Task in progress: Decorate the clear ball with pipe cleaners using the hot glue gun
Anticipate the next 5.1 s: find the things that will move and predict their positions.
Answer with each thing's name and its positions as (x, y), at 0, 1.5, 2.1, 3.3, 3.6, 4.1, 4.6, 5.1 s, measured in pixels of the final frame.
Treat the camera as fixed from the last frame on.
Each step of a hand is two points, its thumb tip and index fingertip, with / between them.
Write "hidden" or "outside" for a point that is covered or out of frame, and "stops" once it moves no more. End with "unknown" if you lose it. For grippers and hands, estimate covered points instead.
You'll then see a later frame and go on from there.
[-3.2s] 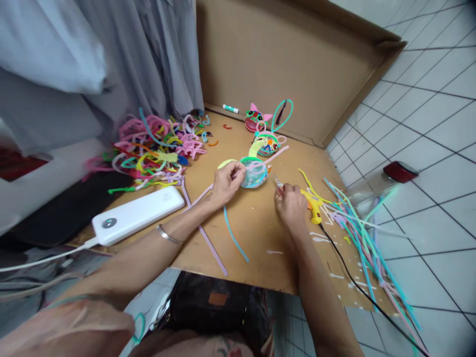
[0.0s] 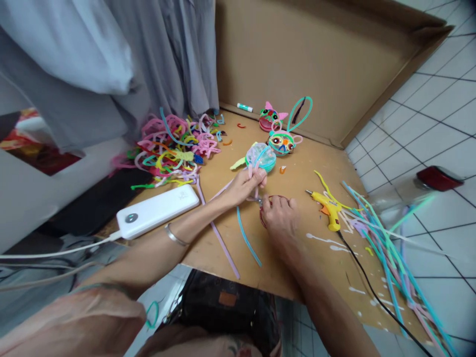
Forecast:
red-handled scissors: (260, 201) (290, 188) (294, 187) (287, 188) (281, 192) stops
light pink pipe cleaner: (256, 174) (265, 172) (270, 170) (267, 173) (266, 181) (265, 183) (263, 181) (260, 181)
left hand: (267, 171)/(262, 187) (264, 168)/(270, 166) (261, 158)/(261, 172) (272, 180)/(275, 172) (263, 170)/(271, 171) (264, 169)/(269, 177) (258, 163)/(265, 179) (256, 161)/(264, 179)
right hand: (268, 202)/(264, 197) (291, 193)/(298, 184) (294, 191)/(302, 182) (288, 193)/(293, 185) (283, 196)/(287, 187) (284, 195)/(286, 187) (283, 196)/(284, 187) (279, 196)/(284, 186)

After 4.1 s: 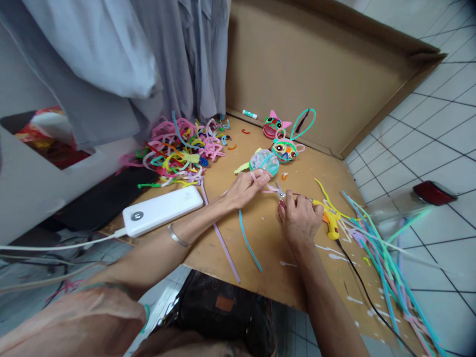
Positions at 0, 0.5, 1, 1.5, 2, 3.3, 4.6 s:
red-handled scissors: (282, 197) (281, 198) (281, 198) (284, 199) (293, 198) (294, 202) (269, 204)
light pink pipe cleaner: (270, 188) (267, 186) (264, 186) (262, 171) (257, 165) (274, 191) (232, 151)
left hand: (270, 176)/(273, 183) (265, 169)/(269, 185) (262, 168)/(268, 185) (245, 146)/(259, 162) (241, 143)/(255, 160) (267, 169)/(254, 187) (241, 155)/(237, 164)
right hand: (286, 201)/(288, 193) (286, 202)/(286, 194) (282, 202)/(286, 193) (277, 202)/(286, 195) (291, 194)/(282, 197) (304, 191)/(285, 198) (270, 213)/(266, 202)

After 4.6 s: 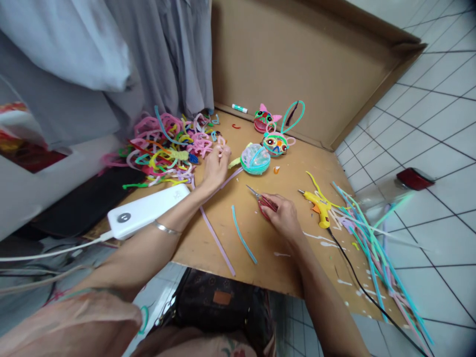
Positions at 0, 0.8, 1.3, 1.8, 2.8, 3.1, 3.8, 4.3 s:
red-handled scissors: (262, 198) (274, 184) (280, 189) stops
clear ball with teal trim and yellow ears: (255, 159) (255, 159) (254, 162) (262, 175) (261, 181) (262, 182) (265, 185) (266, 184)
light pink pipe cleaner: (221, 146) (231, 160) (234, 166) (243, 174) (242, 174) hidden hidden hidden
left hand: (231, 150)/(227, 159) (234, 163)/(237, 161) (235, 165)/(235, 168) (258, 176)/(252, 176) (258, 188)/(248, 178) unknown
right hand: (263, 207)/(259, 196) (281, 172)/(282, 168) (252, 147)/(261, 148) (263, 187)/(275, 176) (278, 194)/(280, 189) (281, 194)/(275, 189) (279, 197)/(272, 197) (280, 195)/(275, 189)

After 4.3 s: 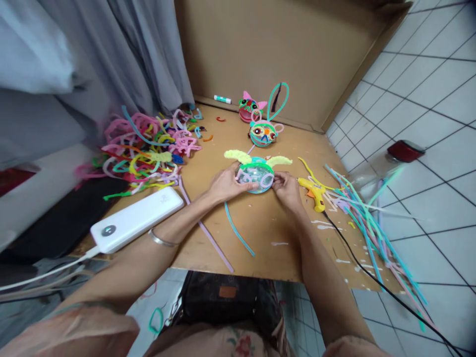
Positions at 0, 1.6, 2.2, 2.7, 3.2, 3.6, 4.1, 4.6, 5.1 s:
light pink pipe cleaner: hidden (235, 169) (240, 180) (247, 178) (266, 160) (255, 164) stops
left hand: (257, 185)/(246, 170) (250, 181)/(241, 174) (248, 187)/(240, 172) (238, 181)/(244, 172) (238, 174)/(243, 173) (240, 179)/(243, 168) (243, 173)/(241, 173) (243, 175)/(240, 176) (242, 177)/(240, 177)
right hand: (273, 185)/(267, 180) (275, 177)/(272, 184) (250, 186)/(242, 175) (254, 183)/(251, 184) (295, 168)/(288, 172) (282, 173)/(277, 178) stops

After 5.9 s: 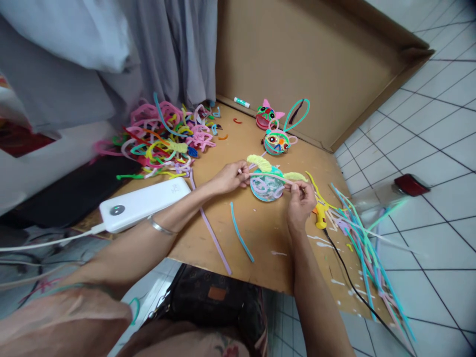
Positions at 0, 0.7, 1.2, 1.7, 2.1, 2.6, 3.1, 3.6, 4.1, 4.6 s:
left hand: (250, 176)/(246, 176) (252, 178)/(245, 176) (251, 178)/(245, 177) (253, 181)/(245, 180) (257, 182)/(246, 180) (259, 181)/(249, 180) (254, 179)/(248, 180) (250, 179)/(250, 180) (249, 184)/(254, 178) (252, 180)/(251, 176)
right hand: (295, 184)/(293, 187) (295, 184)/(293, 187) (293, 186)/(289, 189) (286, 185)/(285, 187) (286, 186)/(285, 187) (283, 187)/(284, 189) (282, 188)/(284, 191) (283, 187)/(285, 190) (287, 185)/(287, 187) (287, 185)/(287, 187)

